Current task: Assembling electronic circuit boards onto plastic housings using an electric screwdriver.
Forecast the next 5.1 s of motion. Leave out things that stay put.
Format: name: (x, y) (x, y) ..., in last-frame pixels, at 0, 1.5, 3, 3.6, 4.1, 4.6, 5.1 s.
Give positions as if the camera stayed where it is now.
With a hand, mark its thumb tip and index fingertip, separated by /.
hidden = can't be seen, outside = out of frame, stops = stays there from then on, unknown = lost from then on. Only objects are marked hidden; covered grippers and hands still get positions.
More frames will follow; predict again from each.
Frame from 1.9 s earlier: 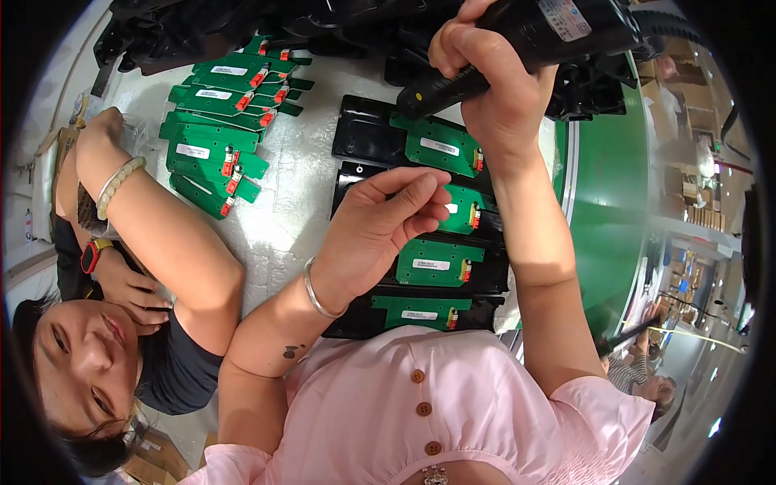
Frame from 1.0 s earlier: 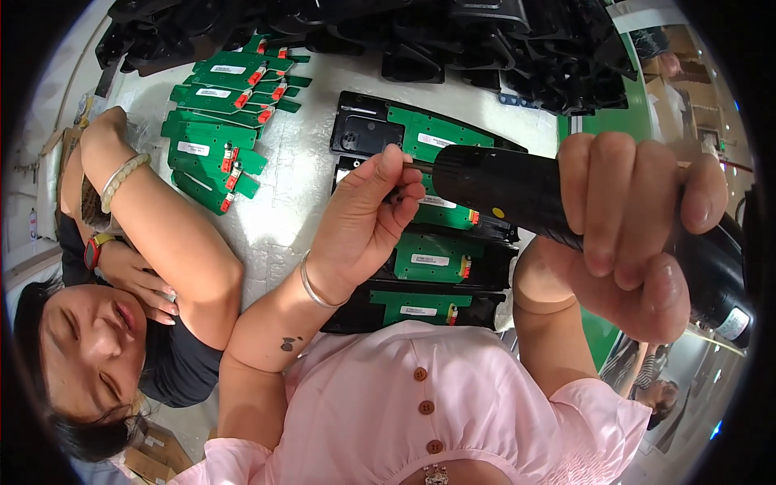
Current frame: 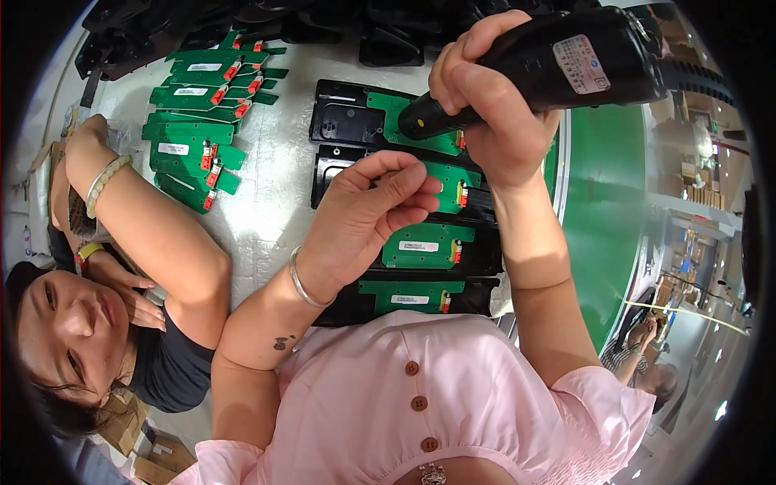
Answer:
black electric screwdriver: (533, 70) (567, 100) (575, 68) (561, 54) (599, 233) (593, 128) (586, 116)
left hand: (409, 170)/(424, 159) (414, 177)/(438, 177) (411, 178)/(435, 183) (405, 171)/(418, 165) (388, 163)/(409, 167) (410, 172)/(443, 177) (415, 182)/(431, 178)
right hand: (471, 69)/(470, 40) (527, 92)/(529, 66) (555, 40)/(557, 23) (536, 29)/(539, 19) (651, 313)/(693, 267) (576, 110)/(578, 81) (549, 103)/(554, 84)

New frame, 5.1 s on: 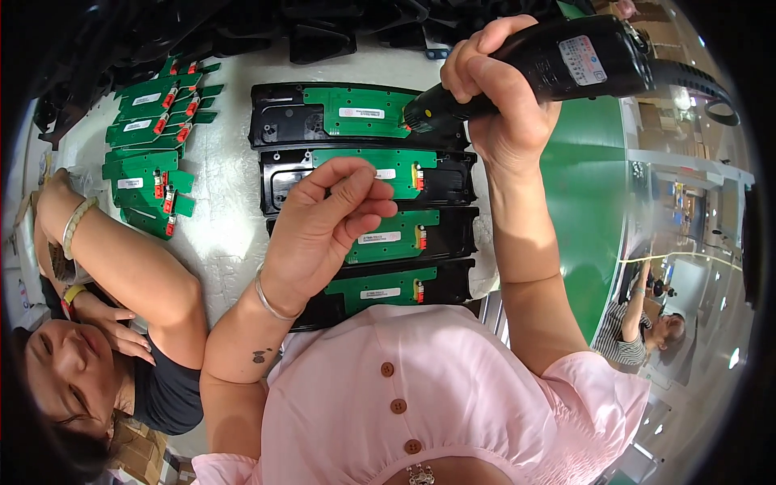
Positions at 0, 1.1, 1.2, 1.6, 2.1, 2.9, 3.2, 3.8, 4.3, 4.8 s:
black electric screwdriver: (531, 70) (563, 61) (555, 58) (544, 47) (575, 74) (597, 307) (592, 303) (593, 307) (592, 320) (581, 183)
handful of small black screws: hidden (358, 196) hidden hidden hidden (365, 235) hidden hidden hidden (375, 260)
left hand: (356, 175)/(374, 168) (370, 178)/(399, 166) (367, 178)/(397, 170) (351, 172)/(385, 178) (355, 182)/(370, 184) (390, 230)/(405, 210) (383, 218)/(405, 212) (384, 221)/(401, 208) (392, 231)/(415, 235) (375, 226)/(403, 213)
right hand: (485, 63)/(487, 41) (548, 32)/(552, 13) (540, 30)/(543, 13) (519, 24)/(526, 13) (561, 47)/(564, 25) (634, 395)/(681, 352) (637, 376)/(690, 345) (627, 371)/(674, 342) (633, 395)/(679, 355) (563, 174)/(575, 120)

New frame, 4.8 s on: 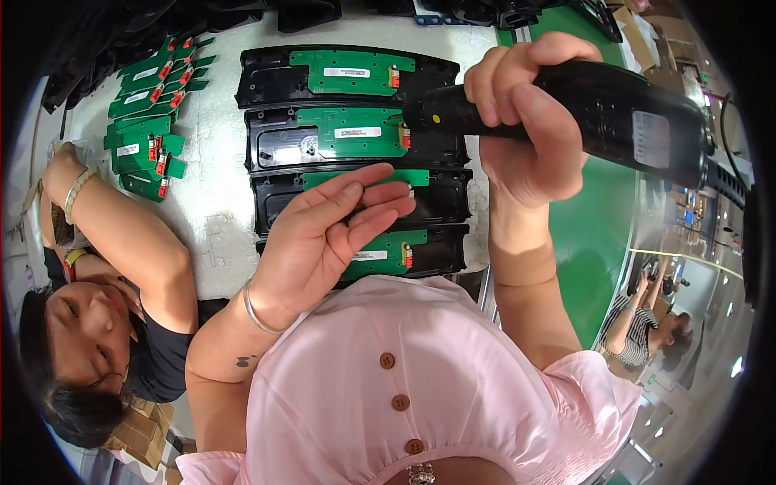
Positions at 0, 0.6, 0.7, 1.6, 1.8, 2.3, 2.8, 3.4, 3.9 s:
black electric screwdriver: (558, 109) (531, 93) (521, 87) (575, 239) (585, 238) (566, 115) (524, 80) (557, 114) (560, 180)
handful of small black screws: (353, 215) hidden hidden hidden hidden (359, 214) (321, 204) (328, 182) hidden
left hand: (351, 179)/(385, 168) (354, 188)/(373, 183) (353, 189)/(370, 181) (360, 174)/(383, 159) (369, 183)/(393, 177) (348, 169)/(395, 174) (349, 193)/(365, 188) (355, 167)/(368, 160) (367, 141)/(413, 155)
right hand: (536, 101)/(539, 40) (483, 88)/(483, 36) (474, 81)/(473, 30) (639, 323)/(685, 270) (654, 317)/(691, 267) (538, 106)/(548, 52) (491, 68)/(486, 24) (549, 105)/(581, 64) (610, 219)/(662, 164)

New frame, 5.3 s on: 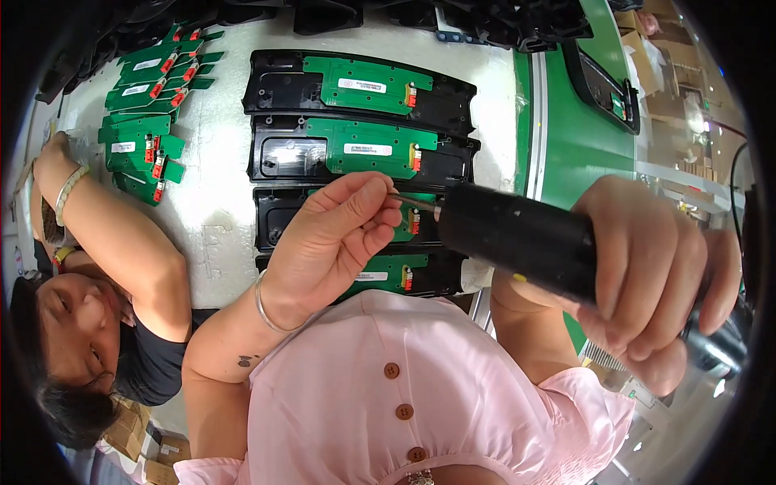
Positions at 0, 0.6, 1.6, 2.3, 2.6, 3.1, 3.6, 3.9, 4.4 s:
black electric screwdriver: (588, 261) (525, 86) (629, 268) (592, 239) (502, 70) (478, 44) (537, 198) (521, 261) (391, 30)
handful of small black screws: hidden (371, 251) hidden hidden (350, 248) (312, 221) (319, 224) (324, 226) hidden
left hand: (362, 185)/(383, 176) (369, 215)/(409, 221) (354, 184)/(369, 176) (364, 194)/(400, 190) (351, 207)/(385, 195) (346, 207)/(360, 195) (314, 182)/(334, 167) (309, 180)/(345, 179) (322, 209)/(355, 197)
right hand: (651, 381)/(704, 317) (450, 61)/(473, 31) (659, 376)/(700, 309) (663, 323)/(700, 264) (488, 58)/outside (443, 43)/(427, 4) (620, 267)/(687, 169) (606, 408)/(724, 343) (295, 21)/outside

